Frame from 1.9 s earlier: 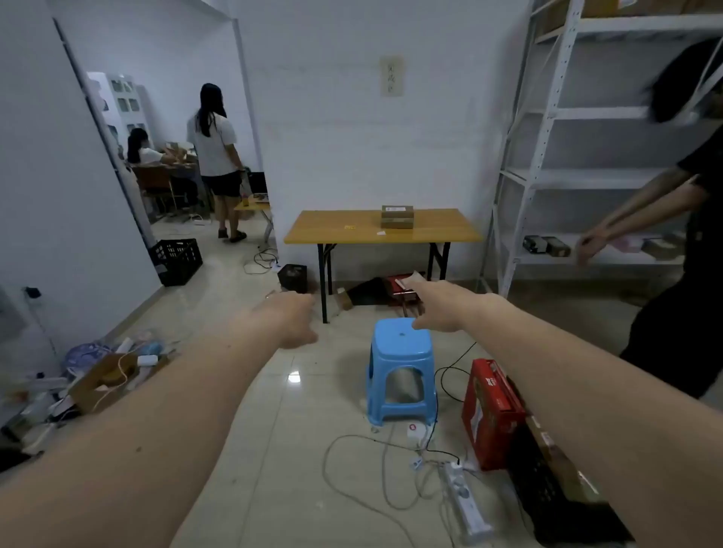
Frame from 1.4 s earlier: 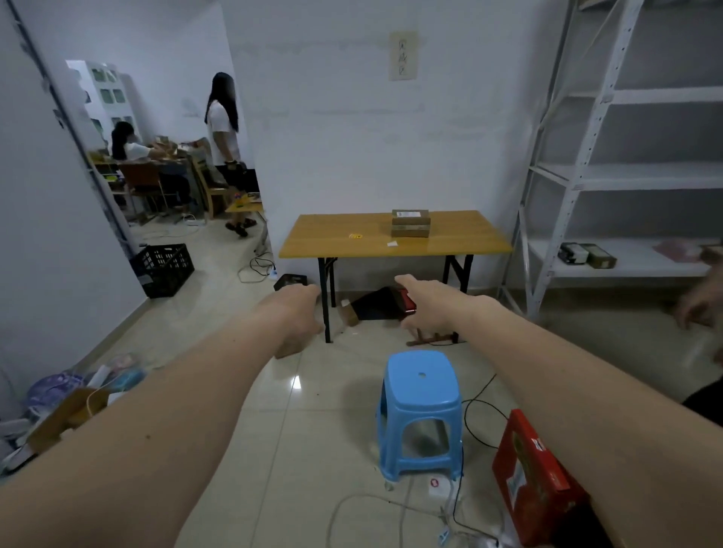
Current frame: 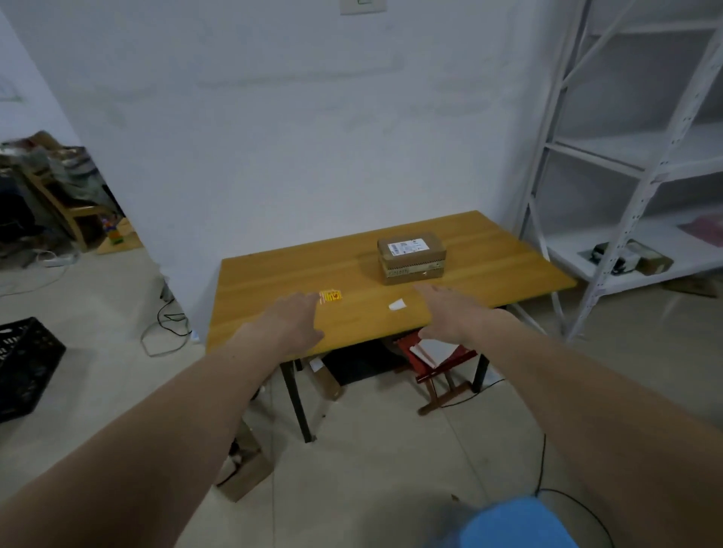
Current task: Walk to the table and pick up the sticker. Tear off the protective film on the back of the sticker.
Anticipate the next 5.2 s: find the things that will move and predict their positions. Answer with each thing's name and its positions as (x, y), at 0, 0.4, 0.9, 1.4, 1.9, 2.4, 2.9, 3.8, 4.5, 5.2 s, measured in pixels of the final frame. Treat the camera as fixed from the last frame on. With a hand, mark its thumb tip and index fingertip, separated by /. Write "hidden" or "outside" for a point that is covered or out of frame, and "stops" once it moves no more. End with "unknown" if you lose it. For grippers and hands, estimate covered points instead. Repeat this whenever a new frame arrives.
yellow and red fragile sticker: hidden hidden hidden (333, 295) (333, 295) (333, 295) (333, 295) (335, 300) (364, 323) (401, 326)
left hand: (324, 329)/(317, 292) (354, 263)/(350, 244) (375, 225)/(374, 213) (397, 243)/(392, 236) (396, 261)/(392, 257) (406, 305)/(400, 302) (383, 325)/(376, 319) (341, 313)/(332, 303) (367, 329)/(359, 316) (403, 324)/(404, 322)
right hand: (421, 332)/(414, 282) (417, 266)/(415, 244) (409, 226)/(408, 218) (411, 243)/(404, 236) (408, 258)/(408, 257) (424, 301)/(419, 295) (398, 321)/(390, 307) (341, 313)/(337, 298) (373, 331)/(362, 319) (404, 322)/(405, 324)

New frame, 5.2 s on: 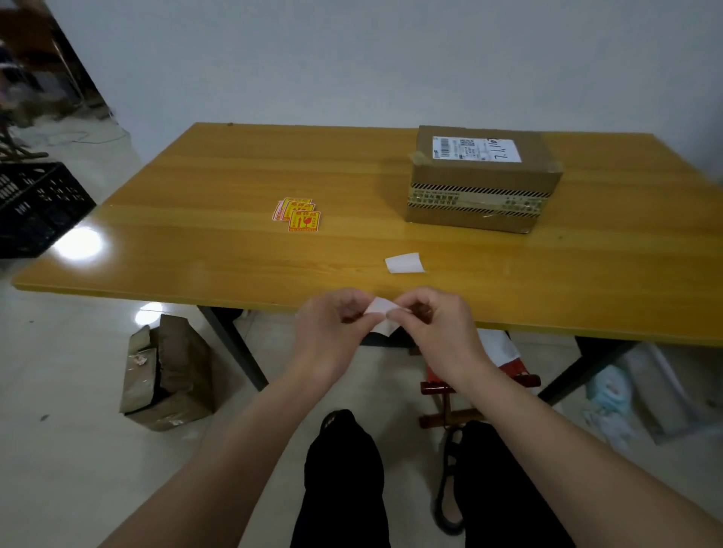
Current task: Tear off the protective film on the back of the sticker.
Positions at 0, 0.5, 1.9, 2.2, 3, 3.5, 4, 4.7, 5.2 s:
yellow and red fragile sticker: (383, 315) (408, 302) (408, 290) (422, 286) (426, 294) (421, 297) (422, 295) (426, 299) (419, 289)
left hand: (382, 315)/(385, 310) (416, 307)/(411, 305) (439, 299)/(432, 299) (422, 296)/(370, 271) (426, 302)/(437, 287) (425, 303)/(436, 289) (423, 300)/(433, 288) (425, 307)/(419, 306) (401, 306)/(409, 296)
right hand: (389, 309)/(388, 314) (425, 294)/(424, 315) (443, 299)/(441, 308) (450, 297)/(452, 309) (439, 294)/(433, 308) (431, 298)/(426, 309) (431, 304)/(423, 307) (442, 288)/(444, 304) (418, 298)/(418, 313)

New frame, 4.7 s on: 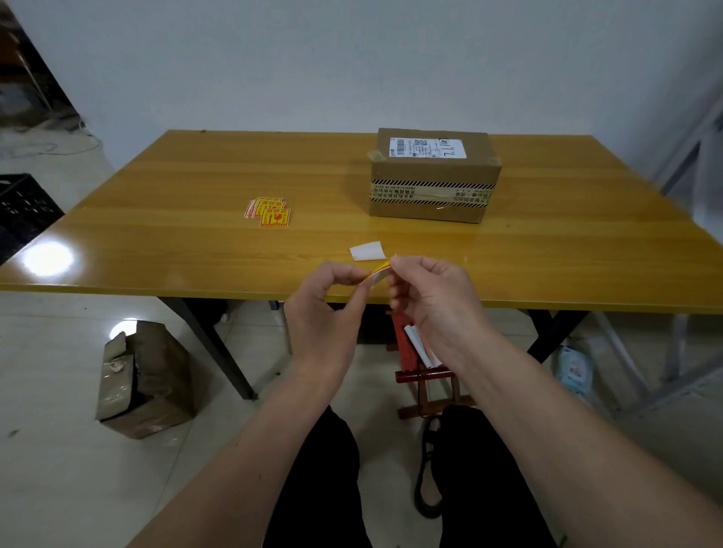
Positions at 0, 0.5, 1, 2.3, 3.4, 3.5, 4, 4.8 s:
left hand: (374, 276)/(368, 275) (353, 276)/(359, 267) (358, 278)/(364, 272) (370, 278)/(376, 274) (357, 278)/(365, 269) (357, 278)/(365, 268) (357, 277)/(363, 271) (365, 280)/(370, 269)
right hand: (387, 259)/(387, 270) (365, 266)/(365, 280) (369, 277)/(365, 281) (367, 272)/(367, 278) (364, 276)/(365, 286) (366, 274)/(367, 284) (372, 269)/(368, 277) (364, 281)/(371, 279)

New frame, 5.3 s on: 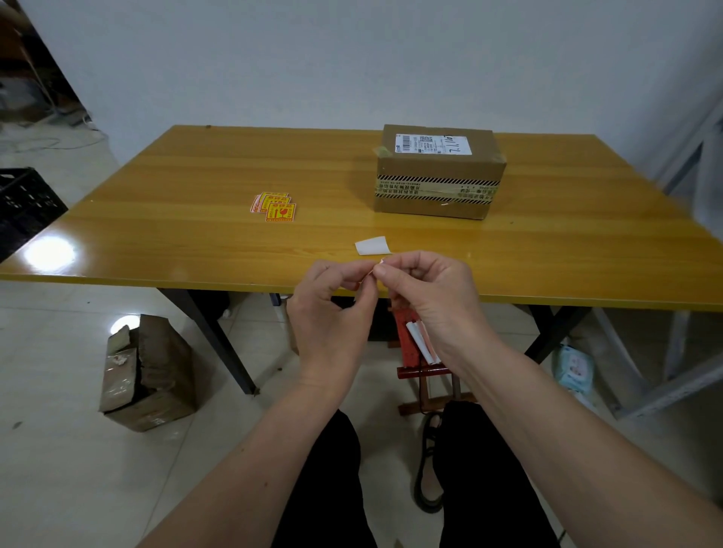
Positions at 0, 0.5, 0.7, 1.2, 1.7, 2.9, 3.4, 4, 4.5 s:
yellow and red fragile sticker: (380, 266) (378, 270) (376, 270) (377, 277) (377, 258) (366, 270) (349, 261) (328, 249) (335, 239)
white sticker backing film: hidden hidden hidden hidden hidden (381, 269) (376, 244) (391, 219) (362, 217)
left hand: (372, 275)/(379, 262) (374, 271)/(377, 259) (373, 271)/(378, 260) (383, 273)/(381, 266) (383, 274)/(386, 272) (352, 270)/(356, 266) (334, 266)/(328, 272) (312, 253)/(306, 257) (315, 245)/(315, 244)
right hand: (372, 271)/(379, 269) (377, 260)/(377, 269) (375, 263)/(374, 269) (375, 268)/(376, 275) (385, 278)/(386, 283) (393, 275)/(390, 282) (394, 268)/(395, 274) (403, 248)/(400, 251) (378, 240)/(378, 241)

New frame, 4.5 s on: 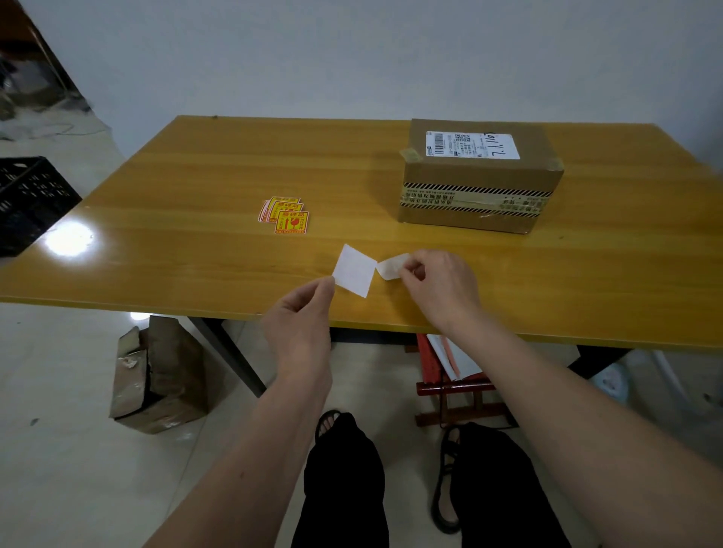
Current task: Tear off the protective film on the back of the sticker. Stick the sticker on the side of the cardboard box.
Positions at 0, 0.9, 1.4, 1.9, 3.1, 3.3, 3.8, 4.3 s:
yellow and red fragile sticker: (355, 270) (384, 279) (403, 286) (428, 291) (424, 284) (424, 271) (494, 239) (519, 220)
left hand: (331, 278)/(331, 276) (354, 291)/(356, 293) (371, 302)/(371, 303) (376, 310)/(372, 313) (408, 303)/(404, 294) (404, 283)/(405, 275) (476, 243)/(473, 237) (501, 222)/(495, 214)
right hand: (405, 264)/(404, 264) (424, 299)/(422, 298) (432, 318)/(431, 294) (448, 292)/(455, 293) (449, 303)/(443, 303) (482, 293)/(480, 287) (523, 238)/(520, 238) (534, 221)/(540, 221)

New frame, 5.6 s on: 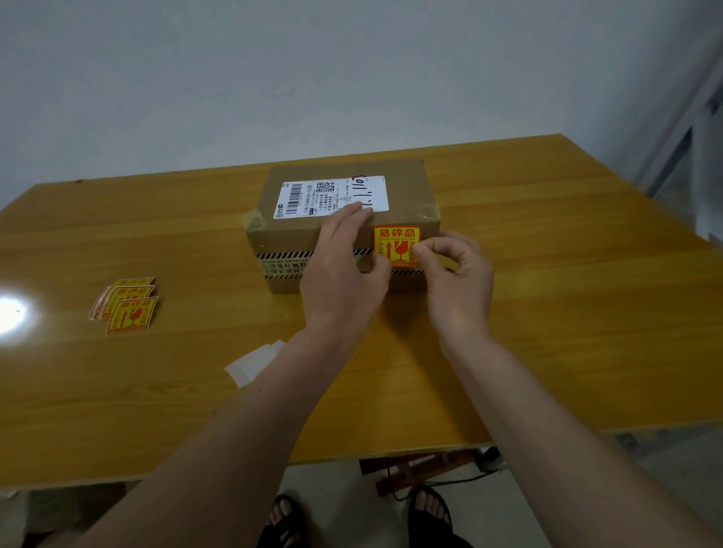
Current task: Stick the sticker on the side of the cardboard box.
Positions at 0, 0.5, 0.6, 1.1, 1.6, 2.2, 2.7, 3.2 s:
left hand: (381, 250)/(365, 204) (398, 250)/(366, 207) (396, 248)/(364, 212) (392, 238)/(366, 209) (393, 238)/(367, 211) (391, 257)/(367, 214) (389, 259)/(366, 213) (387, 228)/(368, 211)
right hand: (415, 245)/(416, 248) (416, 243)/(415, 247) (416, 242)/(415, 246) (407, 240)/(415, 251) (391, 225)/(411, 200) (400, 251)/(414, 206) (392, 258)/(417, 208) (414, 230)/(416, 202)

